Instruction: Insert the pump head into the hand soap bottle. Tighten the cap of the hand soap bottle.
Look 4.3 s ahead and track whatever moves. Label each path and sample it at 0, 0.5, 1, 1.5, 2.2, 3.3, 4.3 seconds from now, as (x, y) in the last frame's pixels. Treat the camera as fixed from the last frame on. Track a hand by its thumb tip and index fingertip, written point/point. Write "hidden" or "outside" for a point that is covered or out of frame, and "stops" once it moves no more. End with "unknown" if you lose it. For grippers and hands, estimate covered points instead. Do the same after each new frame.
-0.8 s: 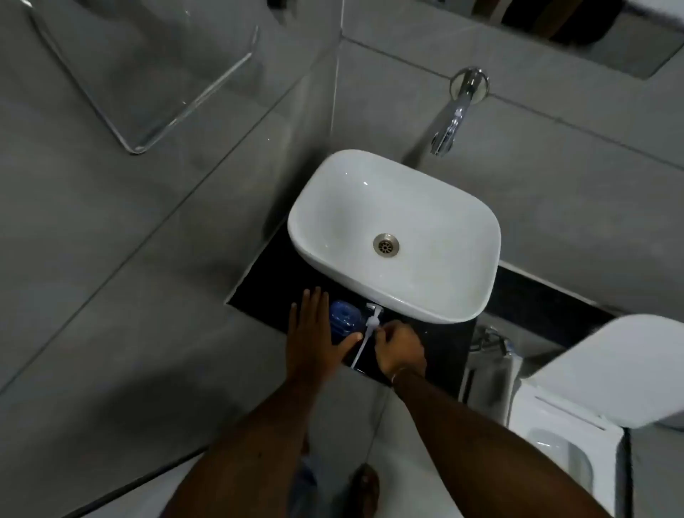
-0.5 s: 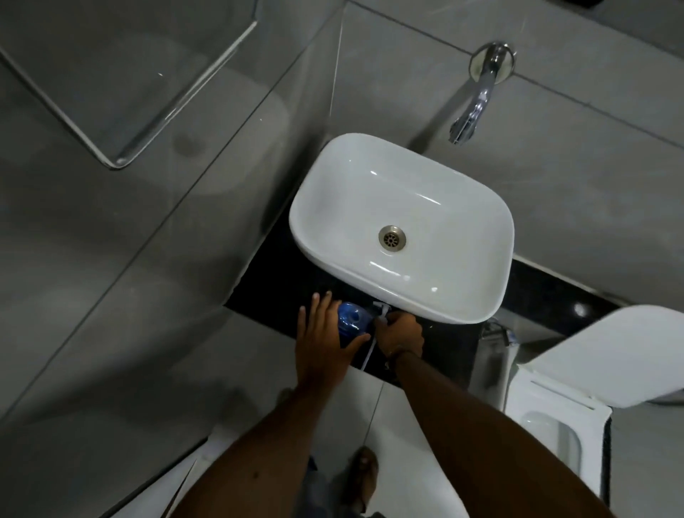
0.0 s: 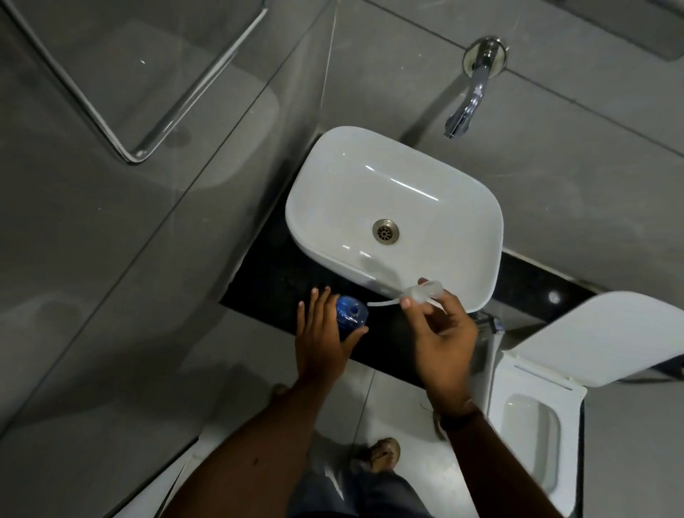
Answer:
white pump head with tube: (419, 294) (381, 298) (355, 308) stops
left hand: (365, 327)/(333, 298) (365, 326)/(332, 297) (354, 317)/(332, 297) (348, 320)/(333, 298) (354, 319)/(333, 298) (352, 326)/(334, 298) (354, 318)/(333, 299)
right hand: (406, 303)/(412, 290) (371, 307)/(376, 289) (344, 318)/(353, 307) (338, 333)/(362, 303) (339, 324)/(363, 325) (331, 317)/(354, 309) (333, 309)/(366, 301)

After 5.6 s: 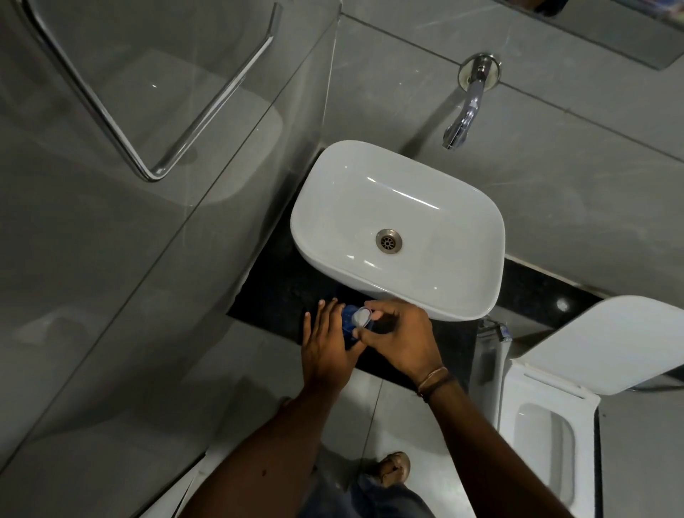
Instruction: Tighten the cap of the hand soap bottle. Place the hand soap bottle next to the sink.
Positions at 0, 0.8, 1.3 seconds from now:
blue hand soap bottle: (353, 323) (348, 318) (281, 291)
white pump head with tube: (361, 317) (358, 310) (287, 281)
left hand: (361, 337)/(339, 308) (355, 331)/(335, 305) (289, 306)/(266, 279)
right hand: (355, 334)/(364, 305) (370, 325)/(365, 314) (301, 293)/(298, 286)

